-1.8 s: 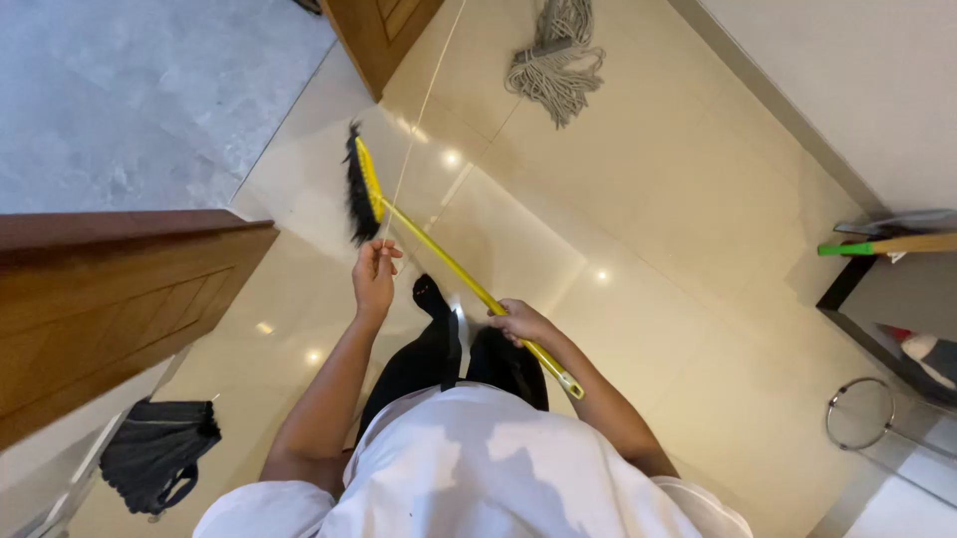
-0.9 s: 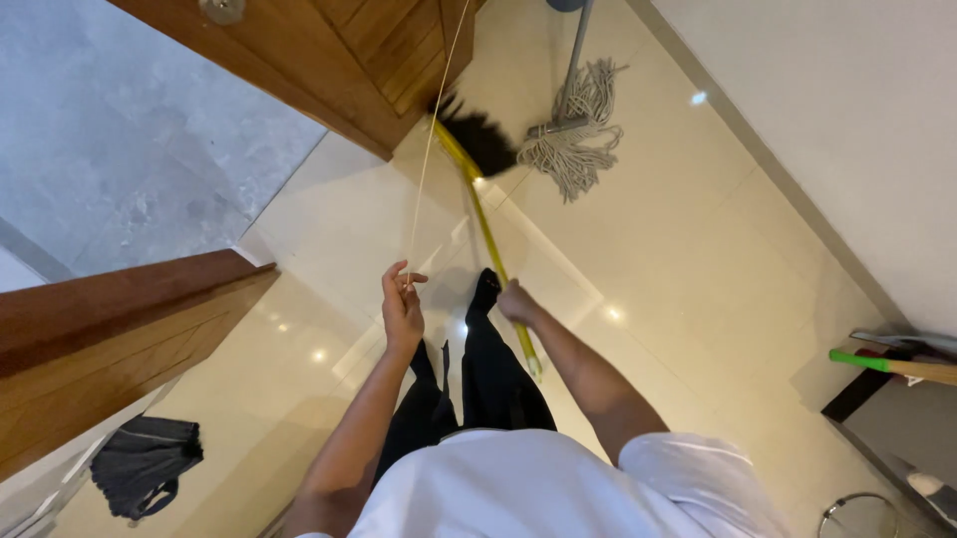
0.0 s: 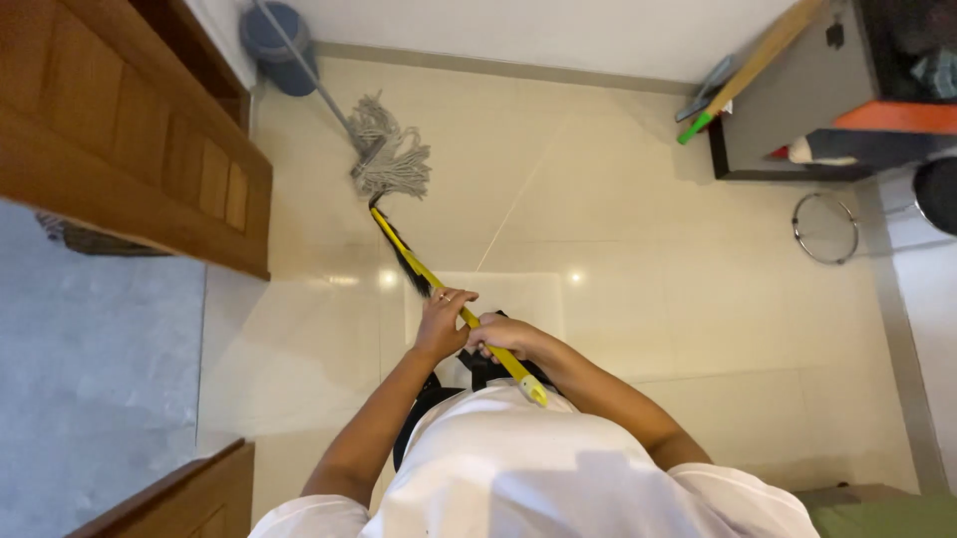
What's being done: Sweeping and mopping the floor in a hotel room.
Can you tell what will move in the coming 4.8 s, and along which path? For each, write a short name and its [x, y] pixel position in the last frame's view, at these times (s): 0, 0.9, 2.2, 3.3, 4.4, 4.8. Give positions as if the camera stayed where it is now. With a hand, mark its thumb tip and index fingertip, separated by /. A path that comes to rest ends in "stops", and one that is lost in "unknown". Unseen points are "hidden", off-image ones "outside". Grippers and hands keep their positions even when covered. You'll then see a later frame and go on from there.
yellow broom with black bristles: [425, 273] [686, 265] [717, 87] [735, 65] [777, 38] [756, 48]
single thin broom stick: [505, 218] [806, 192] [798, 35] hidden hidden outside
stick broom with green handle: [751, 67] [751, 67] [751, 67] outside outside outside
left hand: [467, 326]/[473, 297] [704, 274]/[727, 269] [728, 89]/[726, 94] [738, 56]/[736, 55] [798, 9]/[787, 22] [770, 24]/[763, 38]
right hand: [468, 340]/[475, 342] [733, 229]/[711, 224] [780, 61]/[770, 59] outside unknown

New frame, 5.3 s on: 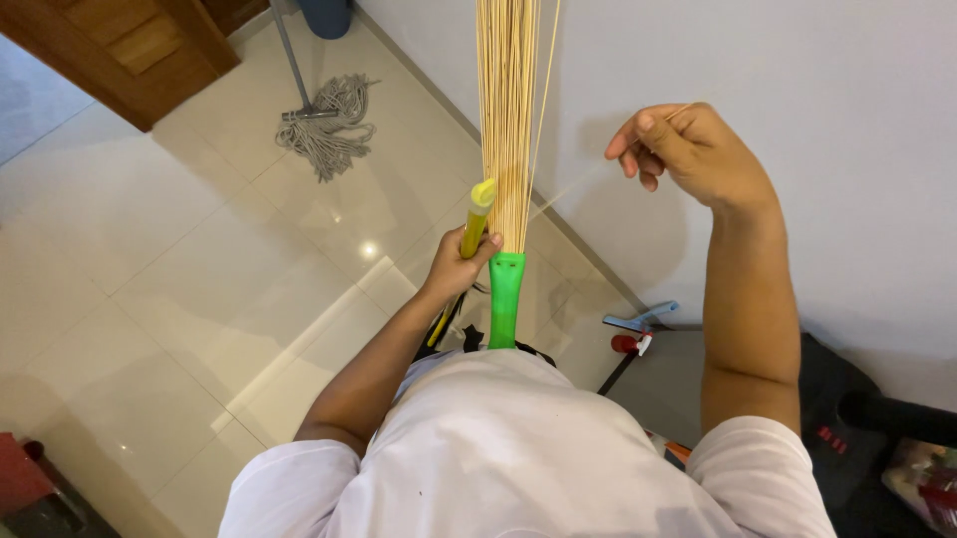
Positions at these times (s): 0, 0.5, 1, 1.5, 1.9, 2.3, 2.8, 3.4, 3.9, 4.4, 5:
yellow broom with black bristles: [467, 251] [472, 259] [476, 260] [475, 264] [474, 264] [476, 266] [491, 273] [497, 276] [573, 302] [603, 289] [625, 285]
single thin broom stick: [598, 167] [598, 145] [591, 120] [550, 102] [546, 107] [545, 117] [577, 124] [593, 148] hidden hidden hidden
stick broom with green handle: [508, 157] [513, 161] [521, 160] [514, 168] [509, 169] [513, 174] [541, 181] [556, 183] [715, 214] [744, 302] [694, 329]
left hand: [499, 239]/[488, 250] [503, 244]/[494, 254] [506, 248]/[498, 259] [504, 251]/[497, 260] [502, 251]/[500, 256] [506, 253]/[499, 262] [521, 261]/[516, 266] [529, 269]/[521, 276] [603, 315]/[617, 295] [628, 300]/[632, 296] [636, 307]/[643, 305]
right hand: [637, 108]/[614, 148] [578, 132]/[581, 171] [559, 135]/[566, 168] [516, 190]/[523, 209] [525, 207]/[525, 225] [532, 218]/[538, 233] [551, 211]/[552, 223] [562, 236]/[562, 255] [710, 198]/[705, 206] [700, 310]/[689, 315] [670, 341]/[667, 344]

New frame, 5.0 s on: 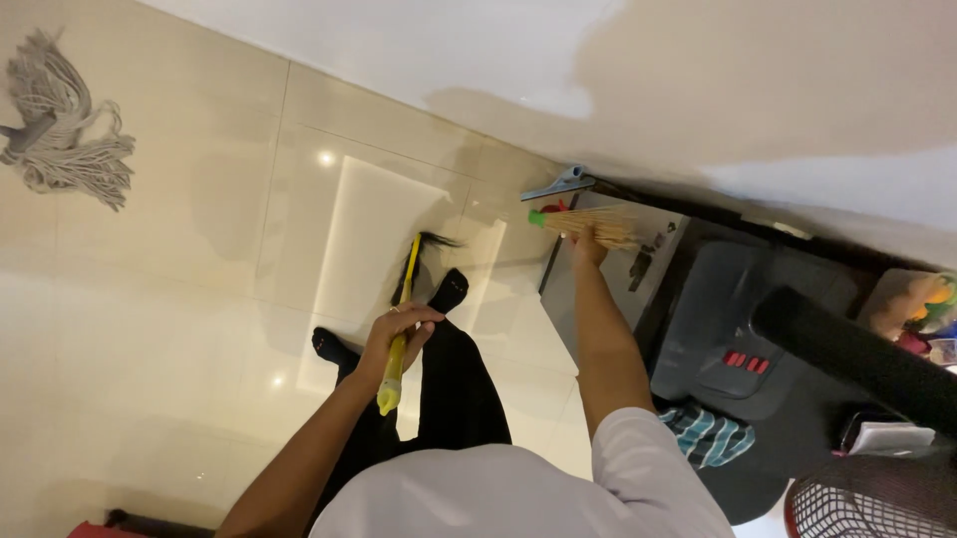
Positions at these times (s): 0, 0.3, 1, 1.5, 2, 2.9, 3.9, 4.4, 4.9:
yellow broom with black bristles: [405, 303] [410, 311] [439, 302] [480, 259] [473, 275] [450, 254] [366, 218] [232, 251] [106, 195]
stick broom with green handle: [591, 224] [594, 192] stops
left hand: [431, 327]/[439, 321] [443, 335]/[447, 330] [461, 378]/[445, 371] [469, 341]/[455, 333] [473, 384]/[455, 366] [483, 454]/[468, 428] [319, 393]/[319, 374] [144, 384]/[150, 378] outside
right hand: [588, 220]/[588, 221] [566, 239]/[566, 246] [439, 269]/[441, 267] [488, 229]/[490, 229] [479, 242]/[477, 242] [453, 260]/[461, 250] [385, 252]/[396, 225] [259, 313]/[278, 310] [199, 248]/[213, 247]

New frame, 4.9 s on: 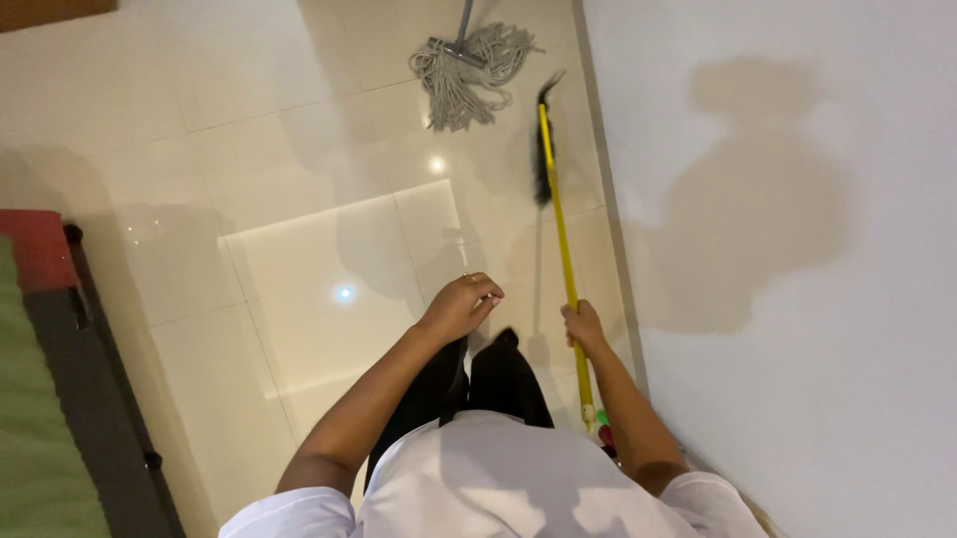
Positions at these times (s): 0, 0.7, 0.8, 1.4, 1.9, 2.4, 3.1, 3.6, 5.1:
yellow broom with black bristles: [561, 229] [441, 185] [452, 173] [610, 58] outside outside outside outside outside
grey string mop: [458, 49] [458, 49] [458, 49] [458, 49] [509, 24] [502, 17] [429, 56] [352, 35] [321, 43]
left hand: [495, 302]/[498, 300] [489, 200]/[491, 199] [497, 177]/[498, 177] outside outside outside outside outside outside
right hand: [561, 305]/[566, 313] [493, 240]/[504, 244] [520, 237]/[524, 232] [630, 116]/[641, 129] [647, 38]/[657, 52] [673, 9]/[673, 28] [648, 5]/[655, 17] [591, 6]/[601, 7] outside

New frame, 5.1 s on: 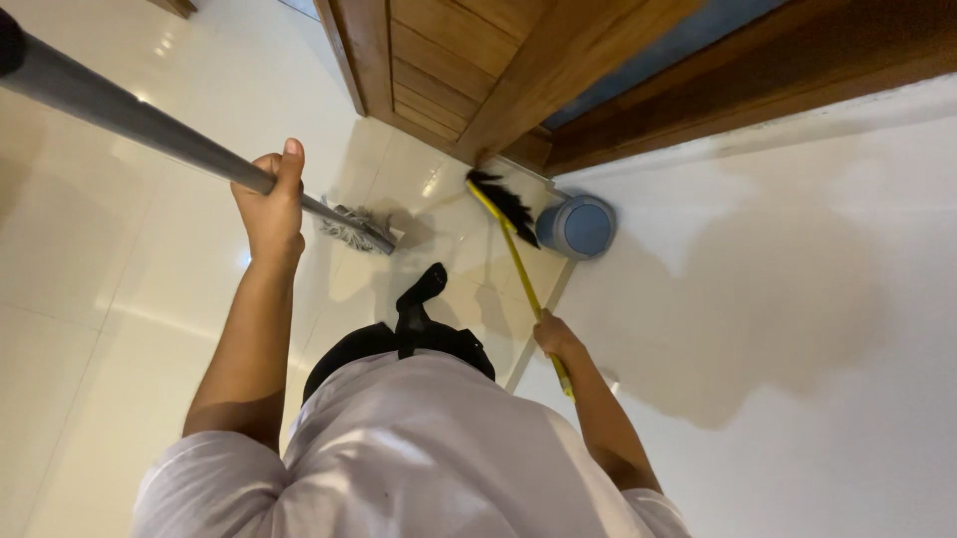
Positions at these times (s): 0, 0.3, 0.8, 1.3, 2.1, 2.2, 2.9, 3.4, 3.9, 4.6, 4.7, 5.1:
yellow broom with black bristles: [519, 266] [522, 287] [452, 258] [419, 268] [293, 212] [319, 220] [494, 358] [509, 369] [531, 373] [530, 384] [529, 386] [467, 381]
grey string mop: [336, 218] [335, 203] [290, 197] [229, 174] [210, 188] [223, 188] [382, 208] [534, 229] [561, 239] [536, 253] stops
left hand: [292, 143]/[280, 196] [279, 133]/[267, 187] [176, 97]/[166, 151] [75, 58]/[69, 108] [60, 92]/[43, 140] [94, 95]/[68, 141] [436, 177]/[390, 193] [646, 236]/[627, 234] [712, 226]/[685, 216] [620, 224]/[613, 220] [582, 230]/[575, 232] [417, 257]/[418, 261]
right hand: [536, 325]/[537, 321] [543, 375]/[546, 370] [445, 325]/[458, 315] [400, 368]/[421, 356] [320, 308]/[331, 294] [339, 333]/[352, 316] [456, 395]/[458, 398] [473, 436]/[476, 432] [491, 446]/[491, 442] [489, 464]/[490, 457] [488, 461]/[489, 454] [434, 435]/[434, 438]

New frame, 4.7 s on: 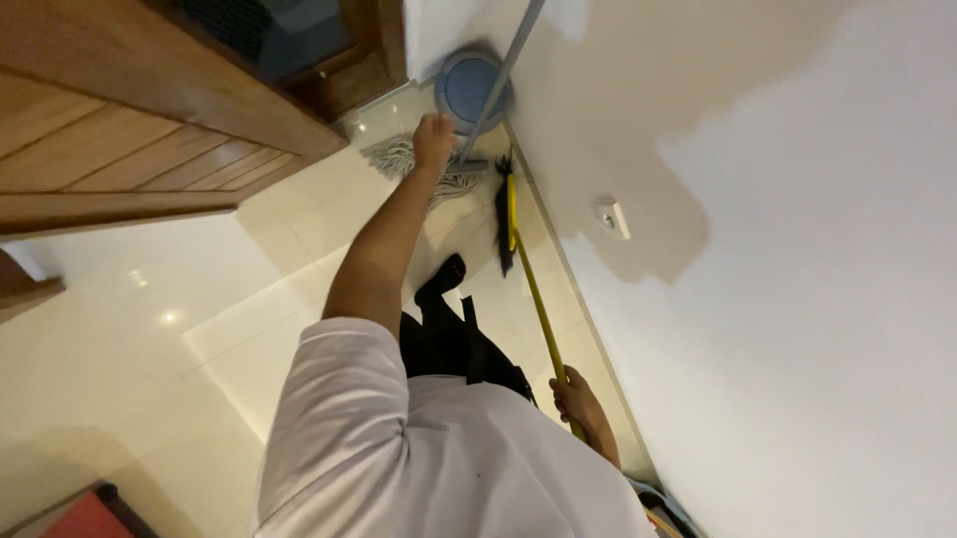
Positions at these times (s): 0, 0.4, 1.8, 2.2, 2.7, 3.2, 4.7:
yellow broom with black bristles: [534, 288] [482, 334] [456, 439] [328, 410] [153, 352] [127, 332] [79, 306]
left hand: [445, 111]/[446, 116] [360, 278]/[365, 279] [328, 413]/[332, 408] [256, 422]/[263, 417] [196, 404]/[205, 399] [176, 421]/[185, 414] [226, 402]/[231, 393]
right hand: [551, 380]/[552, 368] [495, 398]/[499, 398] [462, 476]/[469, 478] [360, 451]/[369, 450] [247, 403]/[243, 390] [219, 367]/[217, 360] [175, 294]/[181, 285]

